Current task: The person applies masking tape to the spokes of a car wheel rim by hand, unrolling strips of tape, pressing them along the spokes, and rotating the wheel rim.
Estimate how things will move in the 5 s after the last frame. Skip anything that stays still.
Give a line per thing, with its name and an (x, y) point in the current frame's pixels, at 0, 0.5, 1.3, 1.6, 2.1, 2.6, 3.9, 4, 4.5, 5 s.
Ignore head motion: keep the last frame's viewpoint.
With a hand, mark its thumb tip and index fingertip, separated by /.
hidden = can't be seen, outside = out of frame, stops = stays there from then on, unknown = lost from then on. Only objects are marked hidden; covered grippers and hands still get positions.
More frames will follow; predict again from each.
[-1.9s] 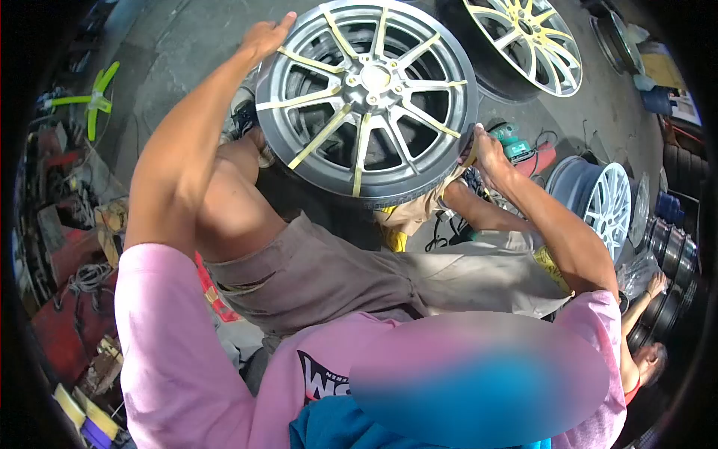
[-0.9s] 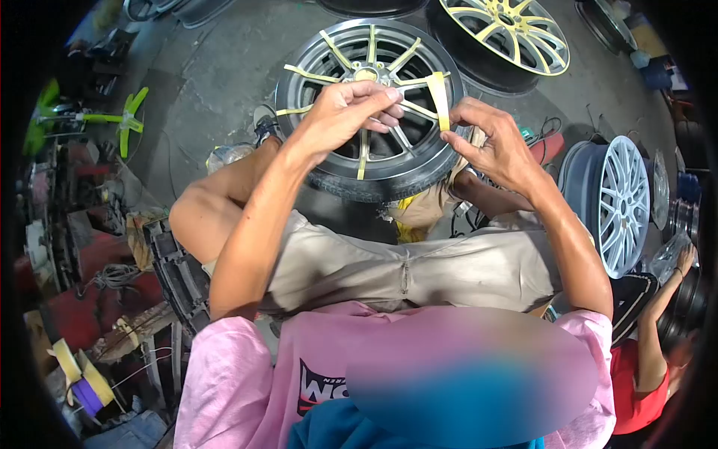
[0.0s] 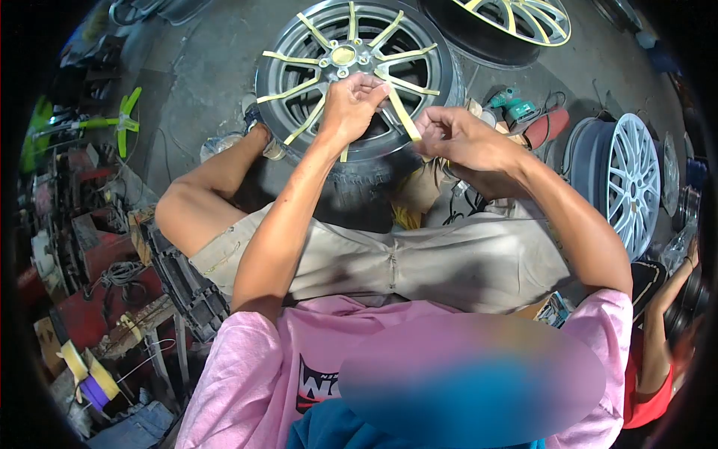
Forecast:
yellow masking tape roll with red core: (427, 139) (394, 133) (389, 127) (389, 128) (398, 121) (398, 141) (407, 146) (406, 145) (402, 146) (396, 136)
left hand: (390, 86)/(385, 85) (371, 91)/(365, 93) (367, 85)/(361, 86) (368, 82)/(360, 86) (368, 82)/(361, 86) (368, 83)/(360, 84) (373, 86)/(363, 103) (374, 88)/(362, 106) (375, 87)/(356, 101) (368, 92)/(360, 110)
right hand: (416, 144)/(421, 142) (391, 111)/(396, 127) (391, 108)/(392, 120) (390, 107)/(391, 120) (394, 101)/(392, 94) (381, 115)/(375, 105) (387, 119)/(382, 106) (384, 123)/(380, 107) (381, 125)/(383, 108) (375, 106)/(376, 93)

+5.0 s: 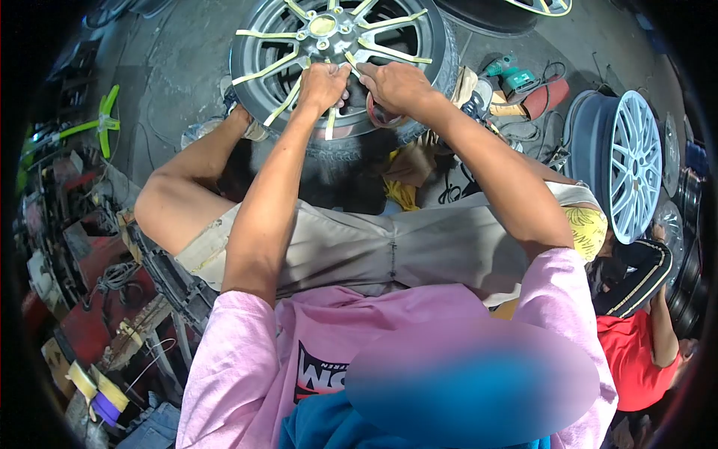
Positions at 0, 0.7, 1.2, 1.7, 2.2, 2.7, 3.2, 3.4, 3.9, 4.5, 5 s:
yellow masking tape roll with red core: (386, 109) (380, 111) (376, 112) (378, 109) (388, 112) (398, 117) (410, 131) (409, 134) (415, 134) (413, 128) (412, 136)
left hand: (352, 63)/(344, 82) (346, 70)/(341, 86) (345, 72)/(339, 88) (348, 71)/(343, 85) (360, 59)/(353, 76) (362, 59)/(354, 85) (367, 64)/(354, 91) (372, 69)/(357, 95) (375, 76)/(360, 100) (386, 88)/(362, 106) (387, 90)/(363, 100)
right hand: (360, 77)/(361, 63) (371, 88)/(375, 83) (365, 91)/(366, 81) (359, 73)/(361, 62) (373, 84)/(378, 68) (381, 92)/(378, 86) (398, 112)/(391, 103) (394, 111)/(388, 104) (392, 104)/(392, 103) (395, 104)/(397, 95) (393, 108)/(404, 111)

